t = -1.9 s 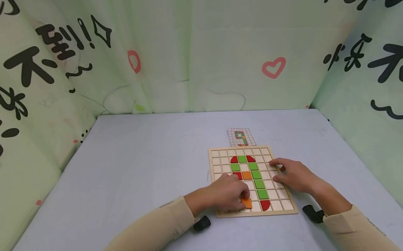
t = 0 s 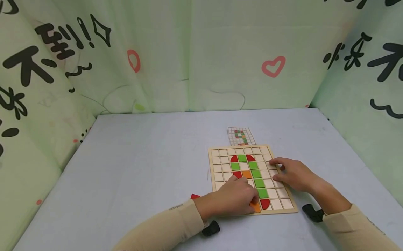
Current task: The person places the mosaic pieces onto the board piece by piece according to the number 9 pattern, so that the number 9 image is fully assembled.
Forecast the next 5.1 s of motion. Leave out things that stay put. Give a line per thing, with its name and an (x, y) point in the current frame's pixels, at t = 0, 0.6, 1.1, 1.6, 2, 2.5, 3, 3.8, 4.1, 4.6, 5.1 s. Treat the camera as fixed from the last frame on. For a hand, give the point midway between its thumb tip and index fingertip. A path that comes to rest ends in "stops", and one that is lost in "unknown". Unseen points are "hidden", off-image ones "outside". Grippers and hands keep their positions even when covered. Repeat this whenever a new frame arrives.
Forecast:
left hand: (258, 206) (257, 205) (258, 205) (257, 203) (255, 200) (242, 192) (225, 188) (205, 193) (203, 195) (201, 195) (201, 188)

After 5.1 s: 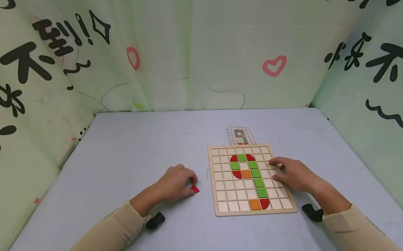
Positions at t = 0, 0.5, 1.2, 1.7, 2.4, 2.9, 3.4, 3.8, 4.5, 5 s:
red quarter-circle mosaic tile: (195, 190) (195, 189) (197, 187) (199, 188) (216, 191) (232, 196) (240, 200) (243, 202) stops
left hand: (201, 187) (203, 188) (205, 188) (208, 189) (224, 191) (238, 196) (247, 200) (250, 202) (252, 203) (252, 205)

